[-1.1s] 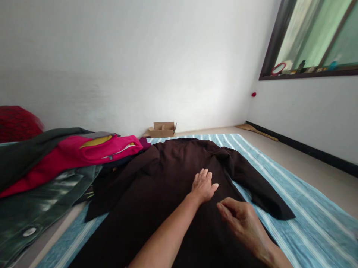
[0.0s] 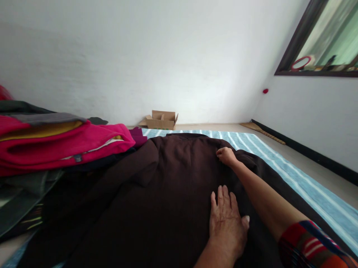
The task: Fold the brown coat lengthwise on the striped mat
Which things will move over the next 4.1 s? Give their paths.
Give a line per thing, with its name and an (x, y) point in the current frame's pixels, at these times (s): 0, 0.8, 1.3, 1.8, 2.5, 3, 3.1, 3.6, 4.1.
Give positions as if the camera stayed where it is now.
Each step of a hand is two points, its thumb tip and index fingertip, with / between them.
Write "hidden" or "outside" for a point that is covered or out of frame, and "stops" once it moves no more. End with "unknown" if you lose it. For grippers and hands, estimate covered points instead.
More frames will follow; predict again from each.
right hand: (219, 156)/(216, 156) (218, 155)/(216, 156) (233, 148)/(230, 150) (219, 155)/(216, 156) (218, 156)/(216, 156) (222, 153)/(220, 156) (222, 154)/(220, 156) (240, 147)/(240, 146) (321, 171)/(323, 169)

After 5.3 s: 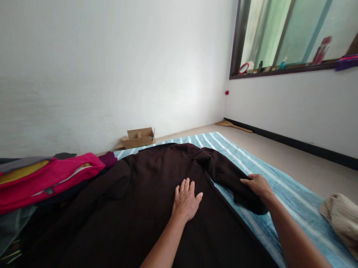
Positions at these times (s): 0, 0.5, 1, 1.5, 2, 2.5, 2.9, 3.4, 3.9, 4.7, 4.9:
dark brown coat: (159, 205) (162, 210) (160, 204) (156, 202) (148, 199) (144, 205) (132, 219) (132, 226) (131, 255) (131, 239) (126, 236)
left hand: (200, 193)/(193, 182) (201, 194)/(193, 183) (214, 195)/(207, 164) (209, 162)/(213, 164) (198, 144)/(199, 145) (135, 133)/(142, 132) (95, 170)/(102, 162) (112, 161)/(115, 156) (141, 195)/(140, 196) (179, 212)/(171, 213) (178, 212)/(172, 212)
right hand: (240, 180)/(246, 185) (241, 177)/(241, 178) (225, 176)/(222, 175) (225, 190)/(226, 192) (237, 227)/(233, 225) (198, 253)/(190, 237) outside/(174, 252) (177, 266)/(172, 245) outside (180, 261)/(178, 263) outside

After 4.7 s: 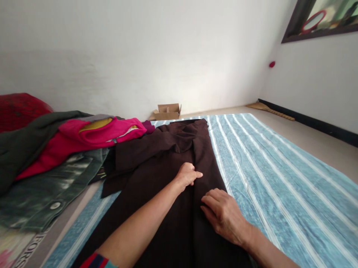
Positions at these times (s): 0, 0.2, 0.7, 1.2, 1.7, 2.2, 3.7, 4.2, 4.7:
dark brown coat: (168, 182) (164, 179) (164, 173) (165, 152) (161, 141) (163, 135) (169, 138) (172, 132) (168, 140)
left hand: (203, 175)/(197, 174) (202, 175)/(197, 173) (197, 154)/(193, 154) (193, 136)/(192, 137) (200, 121)/(197, 120) (205, 121)/(202, 120) (204, 118)/(204, 113) (204, 117)/(206, 118) (207, 130)/(207, 130)
right hand: (204, 207)/(202, 208) (199, 219)/(198, 216) (194, 224)/(194, 217) (190, 176)/(192, 174) (187, 168)/(190, 160) (186, 167)/(190, 160) (187, 170)/(188, 164) (188, 166)/(190, 164) (204, 160)/(203, 156)

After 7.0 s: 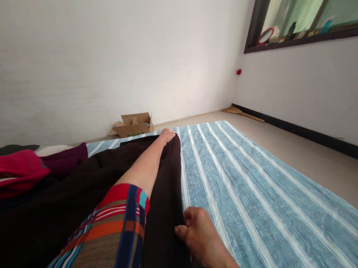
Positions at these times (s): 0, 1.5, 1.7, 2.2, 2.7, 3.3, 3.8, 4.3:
dark brown coat: (109, 182) (134, 239) (133, 239) (113, 235) (120, 261) (127, 266) (123, 264) (123, 264)
left hand: (179, 132)/(176, 131) (183, 163)/(179, 155) (181, 168)/(179, 162) (180, 199)/(177, 187) outside/(175, 231) outside unknown
right hand: (181, 233)/(184, 230) (182, 252)/(184, 243) (182, 261)/(187, 251) outside outside outside outside unknown

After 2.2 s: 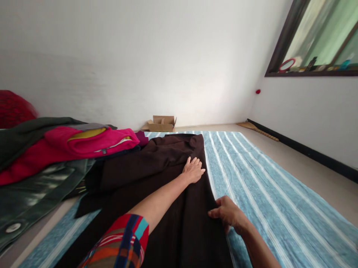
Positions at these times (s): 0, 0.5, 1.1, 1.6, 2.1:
dark brown coat: (159, 185) (165, 198) (166, 203) (161, 204) (161, 204)
left hand: (205, 169)/(202, 165) (208, 199)/(202, 184) (209, 228)/(207, 208) outside outside
right hand: (211, 214)/(212, 212) (217, 237)/(217, 241) (224, 249)/(230, 254) (235, 254)/(240, 255) outside

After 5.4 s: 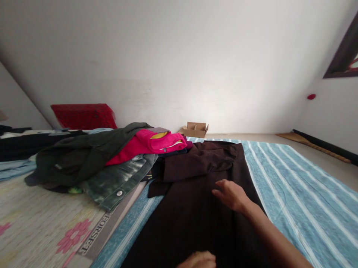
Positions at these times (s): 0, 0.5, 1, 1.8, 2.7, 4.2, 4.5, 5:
dark brown coat: (201, 199) (209, 204) (211, 201) (214, 197) (212, 199) stops
right hand: (215, 191)/(215, 190) (201, 176)/(200, 178) (202, 175)/(199, 176) (200, 171)/(201, 173) (203, 171)/(200, 174) (200, 169)/(200, 173) (201, 169)/(201, 173) (204, 169)/(204, 171)

